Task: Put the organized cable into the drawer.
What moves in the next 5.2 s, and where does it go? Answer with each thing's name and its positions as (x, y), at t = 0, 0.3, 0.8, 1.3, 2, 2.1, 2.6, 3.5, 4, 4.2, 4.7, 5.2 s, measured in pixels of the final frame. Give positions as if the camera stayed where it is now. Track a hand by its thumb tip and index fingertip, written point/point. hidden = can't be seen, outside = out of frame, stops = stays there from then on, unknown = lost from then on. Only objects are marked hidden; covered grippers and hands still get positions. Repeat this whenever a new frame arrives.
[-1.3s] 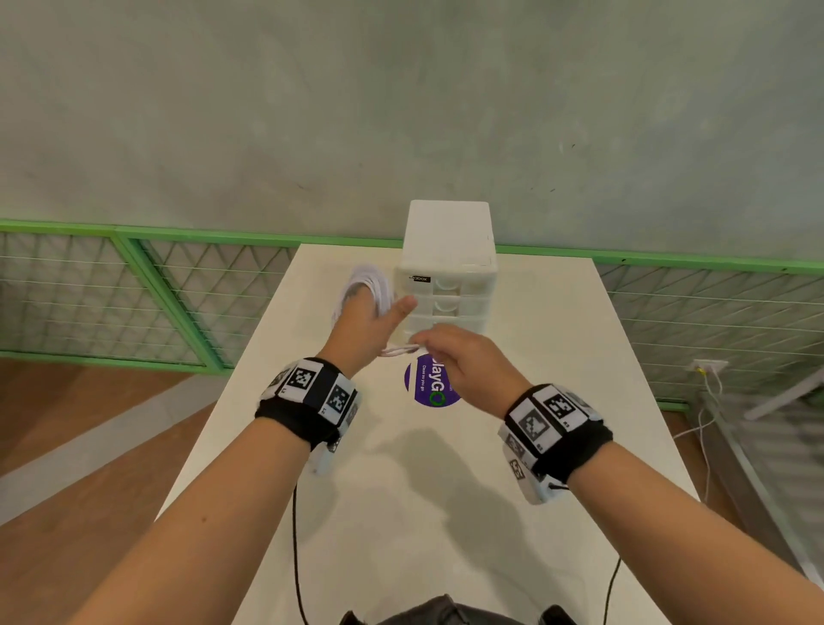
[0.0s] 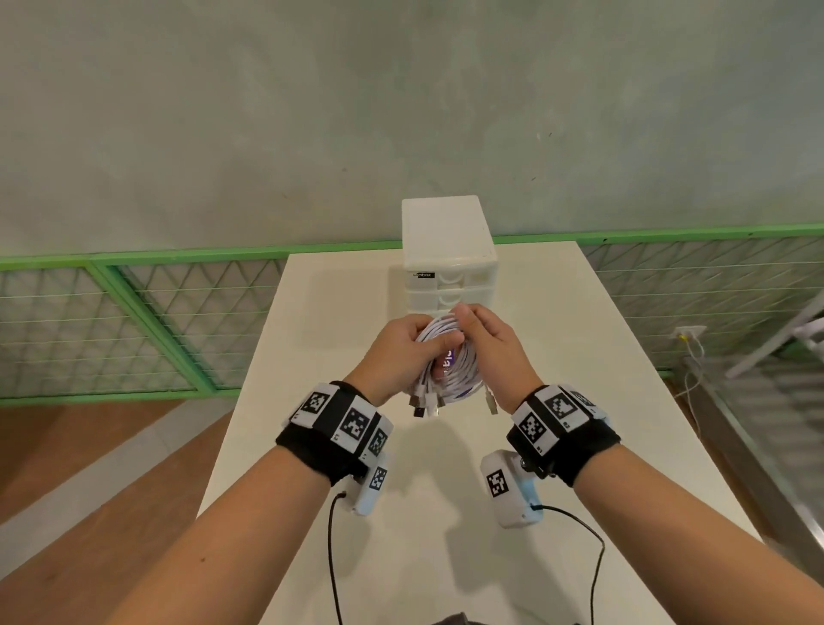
coiled white cable bundle: (447, 360) (457, 369) (507, 301) (520, 280) (510, 272) (510, 271) (508, 273) (500, 287) (458, 318) (450, 325) (450, 336) (457, 342)
clear plastic drawer: hidden hidden hidden (449, 329) (444, 338) (444, 337) (451, 350) (453, 368) (458, 360) stops
left hand: (461, 330)/(455, 337) (466, 315)/(467, 350) (455, 282)/(470, 306) (449, 335)/(452, 337) (446, 339)/(450, 349) (446, 337)/(451, 348) (459, 366)/(461, 367) (468, 403)/(466, 412) (449, 344)/(429, 331) (461, 355)/(442, 344) (463, 362)/(447, 352) (467, 372)/(444, 364)
right hand: (460, 307)/(443, 321) (480, 307)/(459, 332) (506, 258)/(499, 260) (488, 259)/(484, 250) (479, 266)/(487, 264) (479, 263)/(488, 258) (483, 260)/(492, 249) (483, 263)/(491, 246) (479, 305)/(473, 324) (468, 321)/(459, 334) (471, 352)/(466, 342) (476, 342)/(474, 351)

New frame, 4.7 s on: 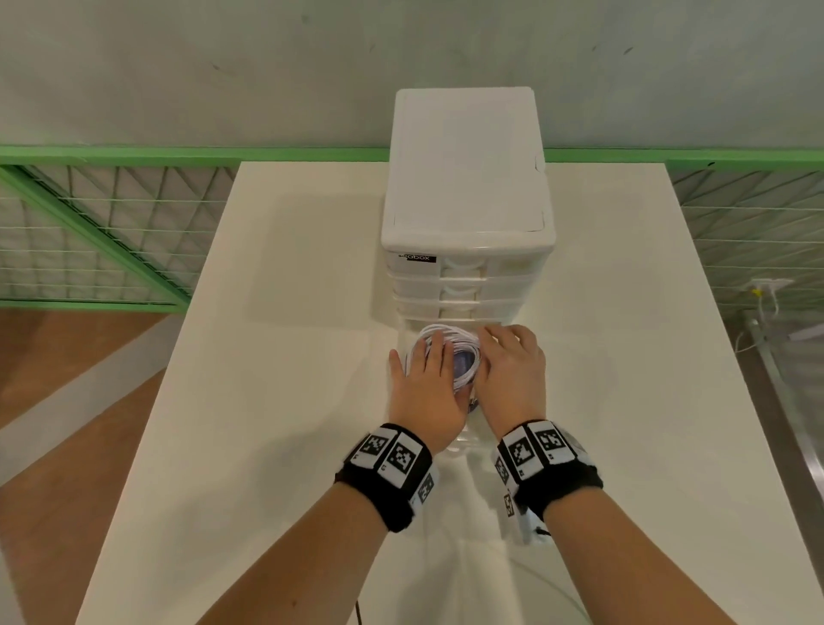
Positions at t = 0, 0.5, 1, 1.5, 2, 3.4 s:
coiled white cable bundle: (451, 356) (461, 362) (452, 377) (445, 371) (445, 371) hidden
clear plastic drawer: (461, 393) (461, 393) (454, 393) (453, 389) (451, 356) (459, 324)
left hand: (468, 384)/(448, 345) (472, 390)/(443, 362) (437, 341)/(444, 326) (417, 208)/(398, 203) (425, 212)/(409, 197) (432, 214)/(404, 204)
right hand: (482, 356)/(478, 339) (492, 342)/(488, 351) (466, 426)/(469, 382) (477, 451)/(473, 397) (480, 376)/(469, 335) (471, 328)/(505, 310)

